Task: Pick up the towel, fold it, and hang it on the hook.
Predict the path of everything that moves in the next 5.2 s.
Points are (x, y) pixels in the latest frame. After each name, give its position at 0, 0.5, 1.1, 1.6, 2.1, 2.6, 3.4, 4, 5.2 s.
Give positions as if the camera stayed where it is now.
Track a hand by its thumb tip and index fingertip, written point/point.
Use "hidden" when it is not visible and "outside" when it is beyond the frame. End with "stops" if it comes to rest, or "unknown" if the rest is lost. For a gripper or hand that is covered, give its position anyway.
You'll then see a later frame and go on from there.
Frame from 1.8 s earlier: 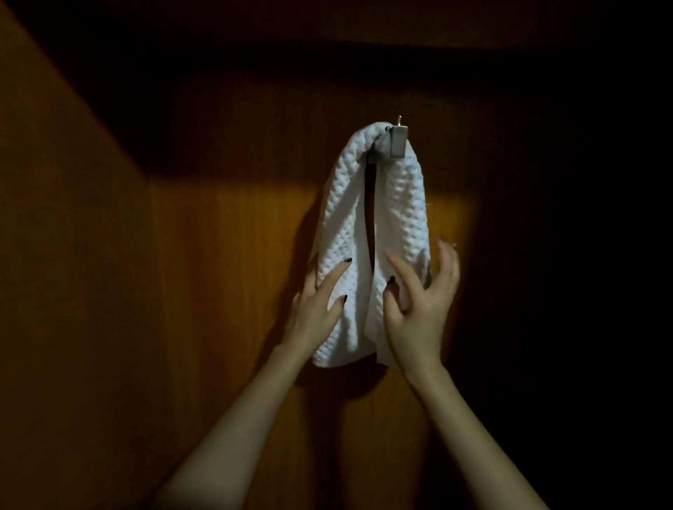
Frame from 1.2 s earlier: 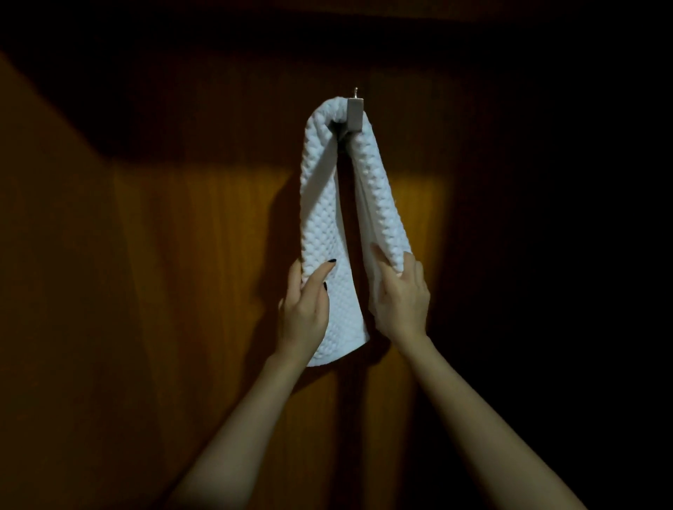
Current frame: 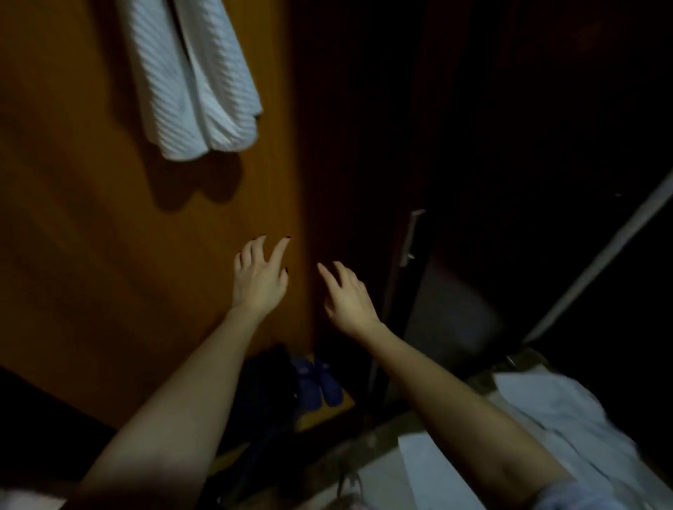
small white washcloth with blue flower: (433, 475) (433, 475) (433, 475) (433, 475) (440, 479) (496, 449) outside (652, 402) (427, 350)
left hand: (283, 269)/(282, 236) (490, 388)/(505, 359) (484, 449)/(496, 434) (461, 446)/(471, 441) (458, 456)/(457, 448) (483, 423)/(482, 422) (621, 301)/(642, 298) (657, 309)/outside (379, 277)/(395, 269)
right hand: (327, 299)/(323, 261) (535, 436)/(547, 398) (537, 502)/(546, 474) (489, 497)/(503, 487) (483, 503)/(481, 504) (532, 473)/(529, 462) outside outside (504, 260)/(479, 252)

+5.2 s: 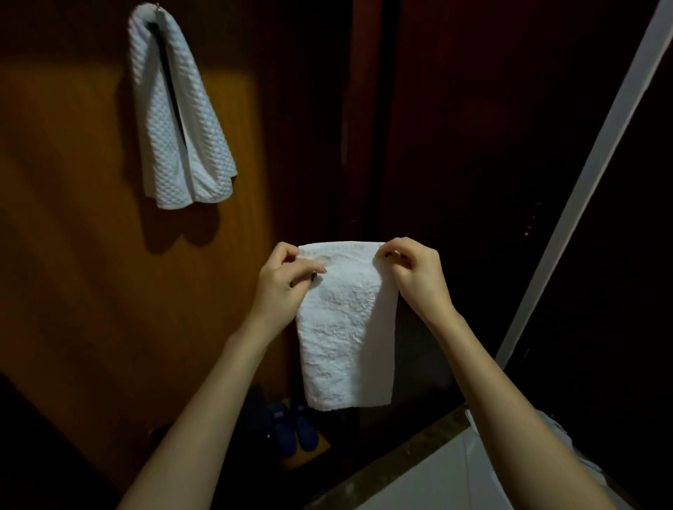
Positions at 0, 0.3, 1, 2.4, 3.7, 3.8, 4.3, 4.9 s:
small white washcloth with blue flower: (347, 324) (312, 323) (306, 328) (277, 270) outside outside (151, 15) (150, 16)
left hand: (312, 274)/(321, 267) (302, 288)/(296, 265) (304, 267)/(313, 258) (279, 294)/(245, 249) outside outside (102, 69)/(96, 41) (132, 82)/(125, 67)
right hand: (390, 259)/(373, 254) (355, 267)/(345, 264) (319, 261)/(313, 259) (297, 199)/(281, 187) outside outside (228, 60)/(218, 58) (209, 94)/(203, 74)

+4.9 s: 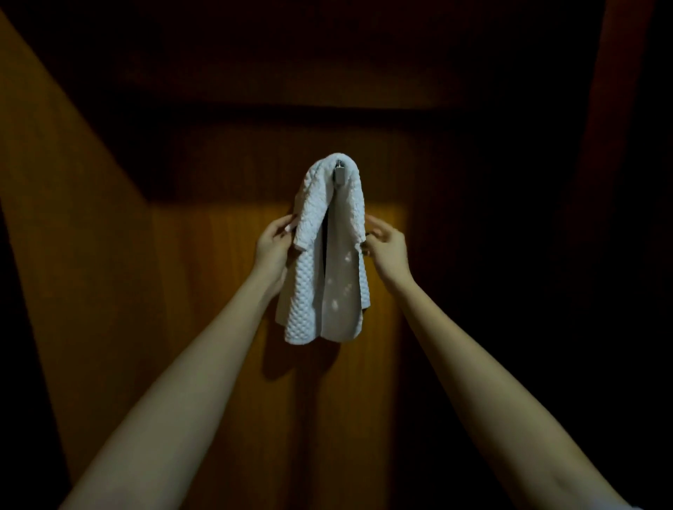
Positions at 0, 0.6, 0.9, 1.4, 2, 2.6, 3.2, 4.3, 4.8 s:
small white washcloth with blue flower: (328, 174) (323, 172) (319, 171) (331, 203) stops
left hand: (296, 227)/(293, 215) (310, 220)/(321, 209) (314, 222)/(325, 209) (329, 275)/(324, 250) outside outside outside outside outside
right hand: (365, 237)/(363, 217) (358, 222)/(351, 202) (348, 229)/(346, 206) (374, 277)/(370, 253) outside unknown

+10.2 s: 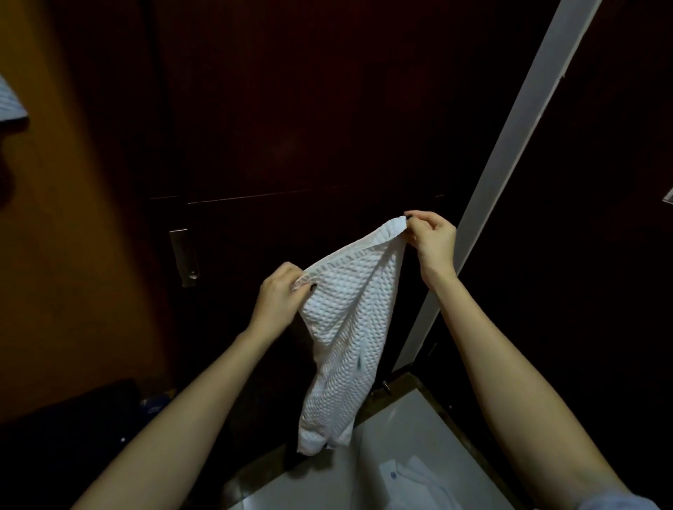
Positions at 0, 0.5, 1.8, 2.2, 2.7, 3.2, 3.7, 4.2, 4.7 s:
white textured towel with embossed logo: (347, 331) (331, 354) (316, 333) (322, 326) (315, 328) (313, 341) (308, 337) (304, 335) (292, 347)
left hand: (306, 283)/(304, 286) (310, 253)/(308, 254) (271, 250)/(272, 245) (269, 252)/(260, 248) (262, 239)/(255, 239) (269, 245)/(271, 237) (302, 243)/(299, 240) (310, 229)/(303, 225) (293, 225)/(294, 208)
right hand: (408, 222)/(400, 216) (414, 262)/(408, 256) (377, 239)/(380, 247) (383, 227)/(386, 235) (383, 225)/(393, 229) (381, 240)/(387, 244) (342, 255)/(339, 250) (318, 235)/(314, 232) (302, 232)/(308, 233)

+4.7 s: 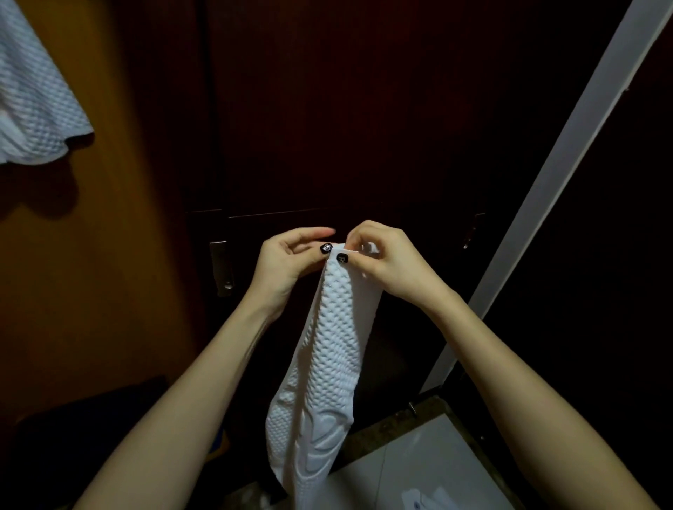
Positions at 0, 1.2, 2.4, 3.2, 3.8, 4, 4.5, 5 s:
white textured towel with embossed logo: (324, 373) (324, 314) (376, 286) (420, 269) (472, 256) (493, 266) (511, 295) (521, 292)
left hand: (331, 246)/(333, 229) (274, 210)/(308, 212) (356, 281)/(342, 258) (415, 283)/(408, 257) (454, 280)/(440, 278) (460, 284)/(447, 263) (463, 306)/(466, 286) (498, 361)/(476, 333)
right hand: (339, 254)/(346, 255) (356, 182)/(364, 189) (437, 129)/(430, 120) (501, 87)/(502, 76) (566, 52)/(585, 29) (598, 68)/(618, 48) (632, 88)/(653, 67) (638, 84)/(664, 62)

